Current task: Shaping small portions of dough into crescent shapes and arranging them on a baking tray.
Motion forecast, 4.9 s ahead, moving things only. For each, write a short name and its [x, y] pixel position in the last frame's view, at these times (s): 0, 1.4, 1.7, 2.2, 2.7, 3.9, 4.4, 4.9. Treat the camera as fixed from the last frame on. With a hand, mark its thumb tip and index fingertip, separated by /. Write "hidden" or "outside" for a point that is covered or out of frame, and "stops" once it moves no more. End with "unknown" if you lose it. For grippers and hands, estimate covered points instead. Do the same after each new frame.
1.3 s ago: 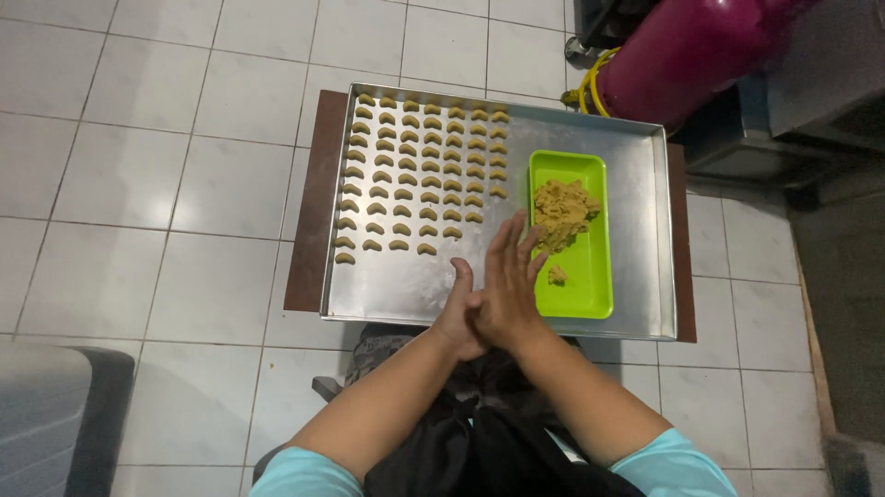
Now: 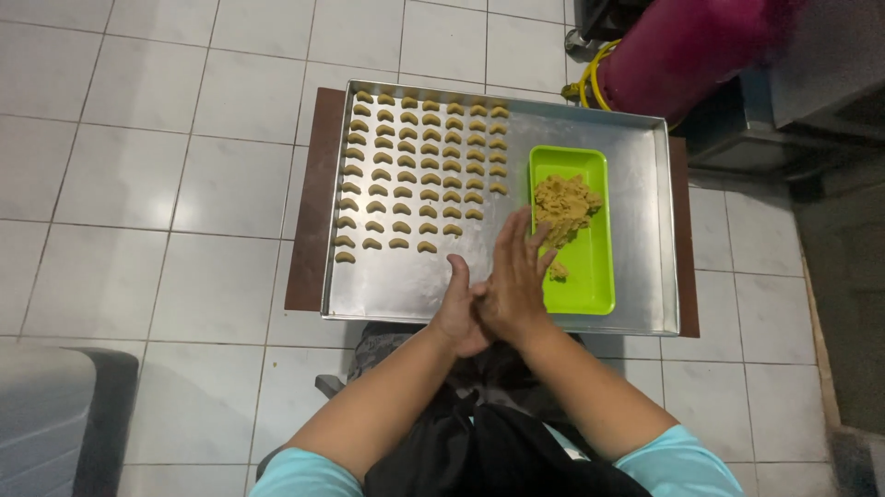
small yellow dough piece: hidden hidden hidden hidden hidden [479, 287] [485, 271] [505, 204]
left hand: [443, 255]/[527, 265] [429, 235]/[495, 235] [434, 248]/[491, 240] [445, 326]/[492, 240] [433, 239]/[509, 228] [449, 232]/[477, 234] [461, 241]/[485, 242] [467, 244]/[483, 247]
right hand: [469, 289]/[511, 216] [445, 344]/[467, 255] [443, 355]/[469, 251] [475, 284]/[511, 220] [466, 291]/[502, 228] [480, 294]/[476, 282] [483, 281]/[484, 265] [510, 211]/[513, 203]

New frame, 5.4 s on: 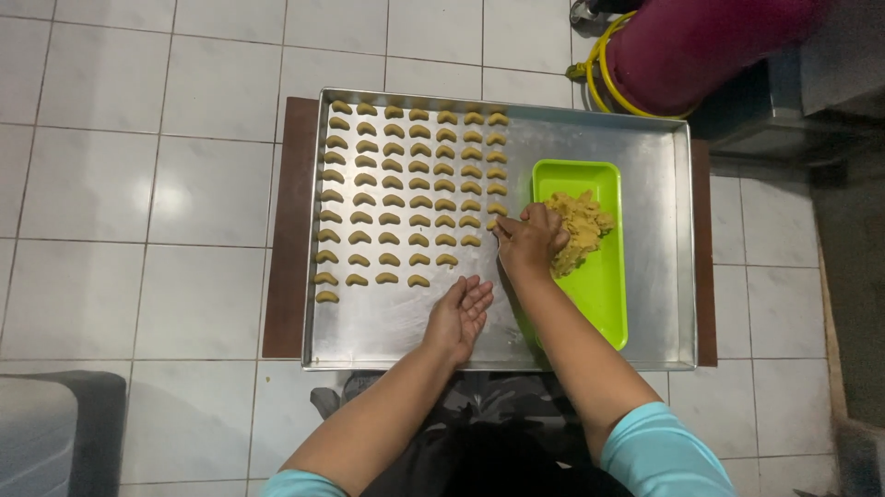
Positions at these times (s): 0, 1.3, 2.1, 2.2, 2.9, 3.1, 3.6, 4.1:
small yellow dough piece: hidden hidden hidden [556, 291] [474, 351] [487, 365] hidden hidden
left hand: [463, 279]/[480, 279] [482, 293]/[493, 292] [475, 292]/[488, 290] [468, 287]/[482, 285] [469, 292]/[512, 290] [438, 293]/[517, 310] [459, 401]/[492, 285] [432, 284]/[523, 312]
right hand: [498, 227]/[501, 222] [549, 303]/[546, 297] [548, 302]/[548, 296] [556, 301]/[558, 284] [473, 364]/[472, 353] [531, 315]/[501, 291] [474, 359]/[493, 286] [486, 396]/[476, 289]

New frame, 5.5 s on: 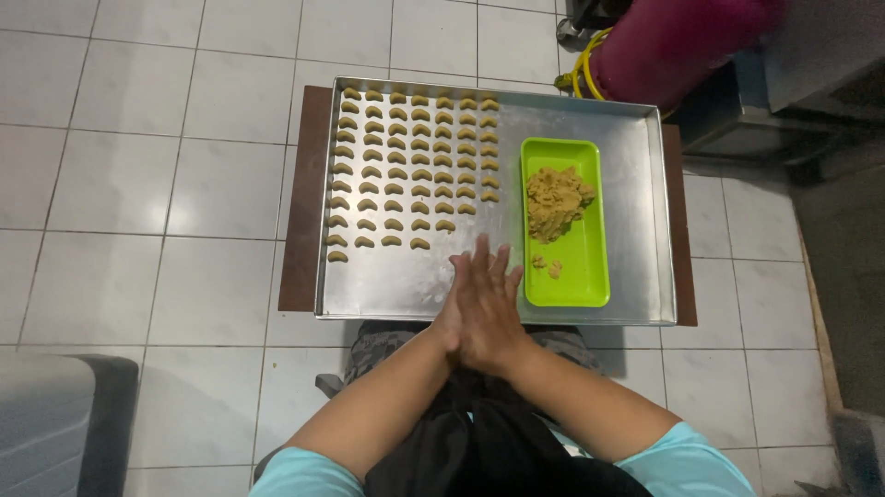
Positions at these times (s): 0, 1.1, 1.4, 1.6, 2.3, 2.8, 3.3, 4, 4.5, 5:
small yellow dough piece: hidden hidden hidden hidden hidden hidden hidden [478, 293] [468, 300] [418, 291]
left hand: [438, 342]/[457, 253] [438, 255]/[513, 259] [427, 246]/[495, 241] [433, 247]/[490, 229] [436, 257]/[504, 256] [434, 256]/[503, 265] [433, 241]/[506, 240] [436, 248]/[485, 249] [443, 249]/[471, 253] [386, 262]/[410, 244]
right hand: [458, 311]/[488, 244] [466, 301]/[488, 228] [468, 297]/[499, 227] [460, 308]/[491, 233] [477, 265]/[517, 210] [460, 314]/[489, 233] [458, 288]/[494, 225] [477, 301]/[474, 284] [463, 311]/[467, 287] [418, 295]/[418, 283]

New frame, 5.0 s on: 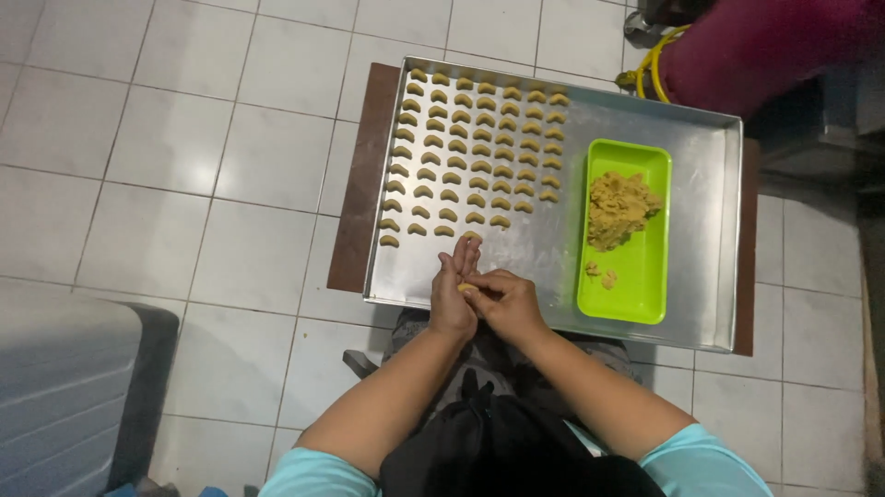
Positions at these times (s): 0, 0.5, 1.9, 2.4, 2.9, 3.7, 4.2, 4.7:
small yellow dough piece: [467, 287] [422, 247] [388, 260] stops
left hand: [437, 253]/[460, 237] [348, 234]/[356, 221] [371, 259]/[358, 246] [379, 264]/[381, 256] [382, 271]/[381, 258] [540, 279]/[534, 269] [524, 275]/[518, 270] [513, 262]/[518, 258]
right hand: [464, 290]/[465, 278] [422, 251]/[426, 239] [393, 268]/[396, 259] [393, 269]/[397, 262] [400, 271]/[406, 260] [591, 288]/[593, 277] [584, 278]/[589, 266] [588, 292]/[589, 291]

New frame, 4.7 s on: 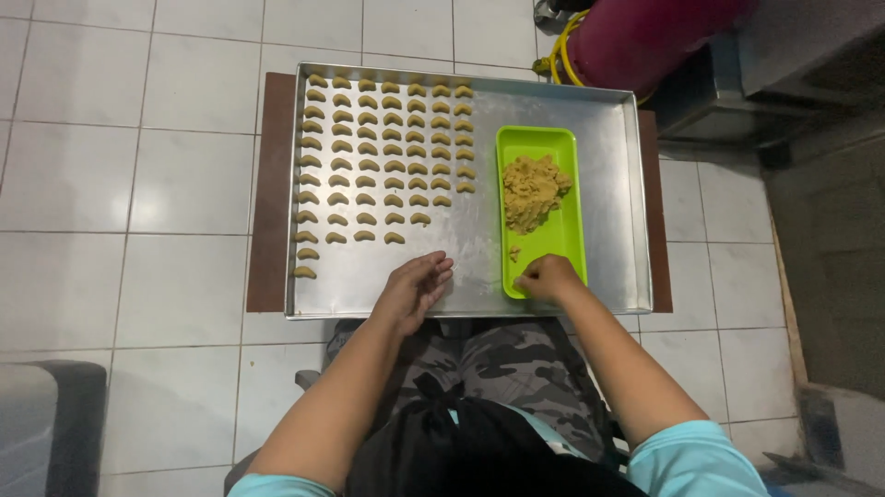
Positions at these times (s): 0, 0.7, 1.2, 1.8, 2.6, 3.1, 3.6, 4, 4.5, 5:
left hand: [436, 258]/[443, 254] [399, 246]/[487, 256] [396, 258]/[484, 248] [406, 259]/[491, 255] [416, 247]/[499, 256] [422, 241]/[482, 247] [424, 240]/[483, 242] [417, 244]/[489, 245] [420, 235]/[458, 244] [389, 232]/[451, 237]
right hand: [520, 277]/[522, 277] [439, 323]/[455, 230] [409, 393]/[421, 273] [457, 297]/[491, 224] [523, 263]/[523, 253] [513, 270]/[512, 268] [471, 307]/[446, 294] [448, 283]/[441, 235] [411, 335]/[406, 243] [427, 301]/[429, 243]

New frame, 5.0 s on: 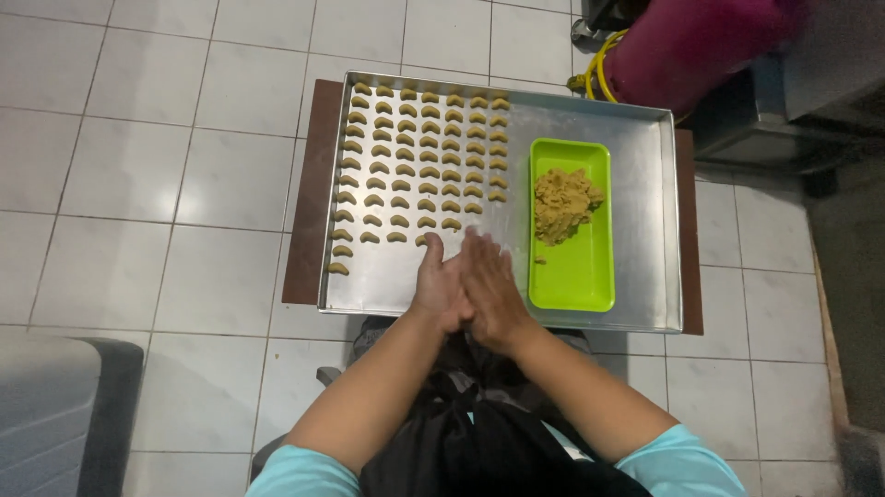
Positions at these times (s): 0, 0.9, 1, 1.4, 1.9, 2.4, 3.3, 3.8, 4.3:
left hand: [425, 232]/[485, 240] [402, 237]/[496, 224] [423, 244]/[515, 239] [410, 240]/[502, 234] [407, 241]/[516, 253] [424, 234]/[475, 229] [426, 232]/[513, 237] [416, 251]/[498, 247] [416, 246]/[493, 243]
right hand: [458, 300]/[463, 244] [460, 308]/[480, 242] [472, 287]/[502, 213] [470, 314]/[497, 235] [458, 302]/[486, 234] [442, 336]/[455, 246] [441, 363]/[466, 262] [449, 366]/[468, 266] [468, 345]/[480, 256]

